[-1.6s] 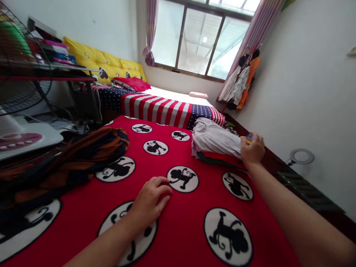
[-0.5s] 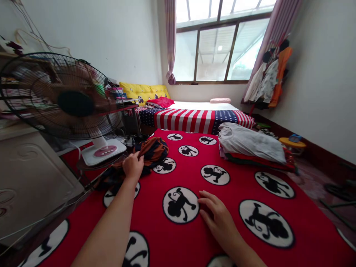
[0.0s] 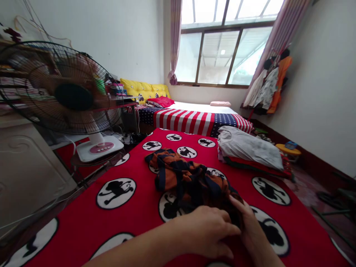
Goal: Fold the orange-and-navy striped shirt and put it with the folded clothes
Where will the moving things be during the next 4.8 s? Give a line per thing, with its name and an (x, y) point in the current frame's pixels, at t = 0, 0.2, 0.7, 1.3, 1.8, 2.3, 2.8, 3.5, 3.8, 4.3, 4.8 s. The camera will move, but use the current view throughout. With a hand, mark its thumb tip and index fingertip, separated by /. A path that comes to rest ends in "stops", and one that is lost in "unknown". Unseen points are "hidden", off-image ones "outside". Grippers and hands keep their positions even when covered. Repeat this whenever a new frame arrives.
orange-and-navy striped shirt: (192, 182) (200, 189) (196, 187) (197, 181) (197, 190) (189, 184) (187, 182) (197, 186) (197, 186) (197, 186) (195, 188)
left hand: outside/(244, 239) (204, 184)/(207, 179) (176, 173)/(177, 172) (167, 149)/(165, 148) (190, 167)/(190, 161) (199, 200)/(204, 196) (175, 152)/(168, 152) (193, 199)/(195, 197) (189, 212)/(196, 202) (188, 210)/(191, 205) (188, 171)/(180, 167)
right hand: (227, 195)/(225, 189) (231, 192)/(231, 189) (248, 190)/(254, 187) (242, 190)/(237, 188) (236, 198)/(226, 191) (220, 219)/(213, 211) (225, 205)/(222, 199) (266, 206)/(268, 195) (274, 213)/(262, 189) (265, 236)/(264, 224) (256, 224)/(254, 220)

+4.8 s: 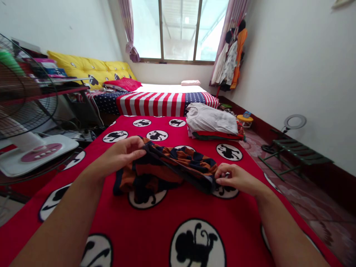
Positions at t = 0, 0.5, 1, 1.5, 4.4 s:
orange-and-navy striped shirt: (166, 168) (159, 166) (163, 163) (168, 167) (159, 184)
left hand: (148, 153)/(141, 152) (138, 139)/(132, 142) (140, 140)/(133, 143) (133, 175)/(134, 168) unknown
right hand: (217, 182)/(216, 179) (199, 180)/(200, 177) (211, 164)/(217, 166) (220, 182)/(219, 176) (243, 202)/(234, 194)

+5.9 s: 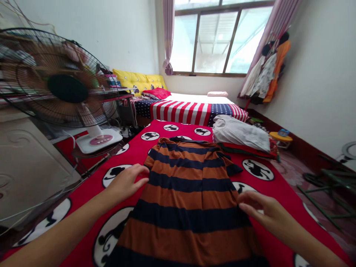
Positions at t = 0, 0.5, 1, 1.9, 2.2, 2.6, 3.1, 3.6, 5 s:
orange-and-navy striped shirt: (186, 194) (179, 186) (184, 184) (193, 184) (193, 184) (189, 182) (190, 188) (190, 188) (192, 193)
left hand: (150, 183)/(151, 176) (130, 140)/(132, 139) (164, 147)/(160, 142) (179, 149)/(178, 145) (179, 151)/(178, 144) (179, 147)/(174, 141) (180, 147)/(174, 140) (180, 163)/(180, 152) (180, 190)/(176, 168)
right hand: (240, 207)/(238, 207) (230, 194)/(223, 189) (230, 168)/(232, 166) (212, 148)/(209, 146) (208, 143)/(208, 142) (202, 144)/(206, 136) (199, 145)/(200, 139) (249, 195)/(246, 195) (252, 201)/(258, 211)

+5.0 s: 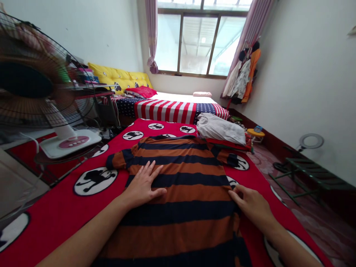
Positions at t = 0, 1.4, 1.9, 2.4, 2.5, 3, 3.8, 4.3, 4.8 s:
orange-and-navy striped shirt: (178, 190) (177, 194) (179, 195) (180, 185) (180, 185) (180, 185) (179, 179) stops
left hand: (165, 187)/(161, 165) (164, 166)/(162, 156) (175, 232)/(181, 196) (177, 198)/(180, 191) (179, 174)/(182, 168) (170, 141)/(170, 139) (166, 138)/(166, 138) (173, 143)/(169, 137) unknown
right hand: (231, 190)/(236, 198) (229, 183)/(222, 179) outside (239, 219)/(239, 221) (222, 201)/(222, 204) (183, 145)/(182, 142) (184, 142)/(182, 141) (182, 143)/(185, 138) (183, 143)/(185, 138)

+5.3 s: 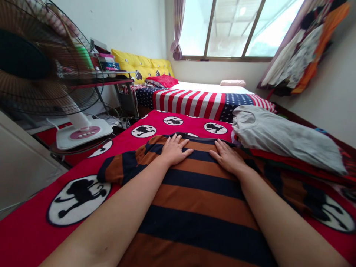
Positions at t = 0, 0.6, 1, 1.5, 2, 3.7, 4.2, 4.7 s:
orange-and-navy striped shirt: (197, 193) (197, 193) (197, 193) (193, 197) (194, 200) (222, 219) (229, 229) (233, 223)
right hand: (208, 151)/(212, 142) (206, 150)/(212, 142) (195, 169)/(200, 155) (196, 181)/(197, 168) (196, 181)/(197, 168) unknown

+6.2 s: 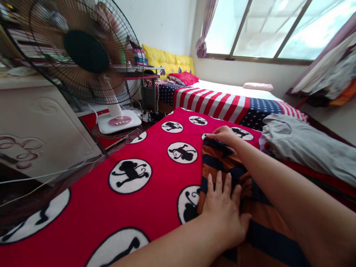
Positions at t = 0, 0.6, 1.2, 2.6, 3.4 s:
orange-and-navy striped shirt: (245, 204) (248, 206) (262, 230) (269, 242) (259, 230)
left hand: (256, 215)/(241, 186) (256, 215)/(242, 185) (243, 200)/(244, 197) (233, 198)/(247, 196) (233, 200)/(252, 202)
right hand: (208, 136)/(215, 137) (219, 136)/(218, 135) (266, 173)/(265, 173) (270, 187)/(272, 191) (255, 158)/(253, 158)

